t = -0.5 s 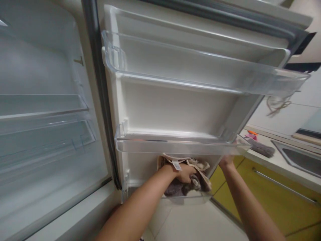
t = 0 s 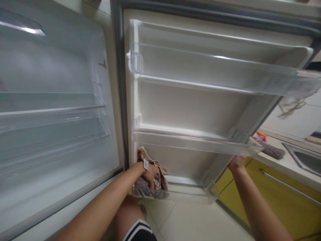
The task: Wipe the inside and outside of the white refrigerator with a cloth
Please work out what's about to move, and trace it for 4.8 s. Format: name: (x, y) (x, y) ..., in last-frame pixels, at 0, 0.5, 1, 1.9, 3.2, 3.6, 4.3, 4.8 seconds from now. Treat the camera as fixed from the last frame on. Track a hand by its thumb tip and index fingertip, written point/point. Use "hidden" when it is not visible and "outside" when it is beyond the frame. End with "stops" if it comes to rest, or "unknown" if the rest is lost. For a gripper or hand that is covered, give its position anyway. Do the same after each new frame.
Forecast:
brown and beige patterned cloth: (152, 181) (153, 181) (153, 187) (146, 150) (153, 147) (169, 150) (148, 161) (161, 177)
white refrigerator door: hidden (197, 108) (202, 110) (202, 111) (202, 111) (203, 111) (197, 109) (199, 111)
left hand: (164, 190)/(166, 180) (137, 177)/(138, 180) (131, 176)/(141, 179) (145, 191)/(141, 188) (143, 188)/(140, 186) (144, 188)/(140, 187) (147, 191)/(141, 193) (146, 192)/(141, 194)

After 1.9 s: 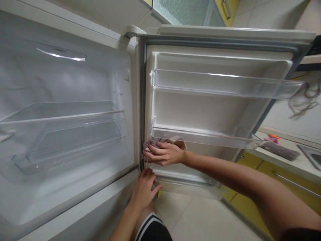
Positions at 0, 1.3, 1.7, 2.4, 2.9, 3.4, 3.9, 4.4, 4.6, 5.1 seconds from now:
brown and beige patterned cloth: (160, 147) (166, 145) (180, 147) (161, 158) (172, 174) (170, 177) (206, 180) (170, 180) (180, 183) (202, 187)
left hand: (160, 185)/(156, 181) (158, 183)/(155, 180) (158, 182)/(155, 181) (161, 185)/(157, 186) (161, 185)/(156, 186) (160, 185)/(156, 184) (158, 184)/(155, 182) (157, 184)/(154, 182) (155, 182)/(153, 180) (152, 183)/(152, 175)
right hand: (154, 160)/(149, 156) (166, 153)/(163, 151) (183, 152)/(176, 151) (158, 160)/(153, 159) (170, 182)/(165, 180) (167, 183)/(163, 185) (203, 186)/(202, 189) (157, 182)/(155, 180) (174, 183)/(171, 183) (195, 189)/(195, 189)

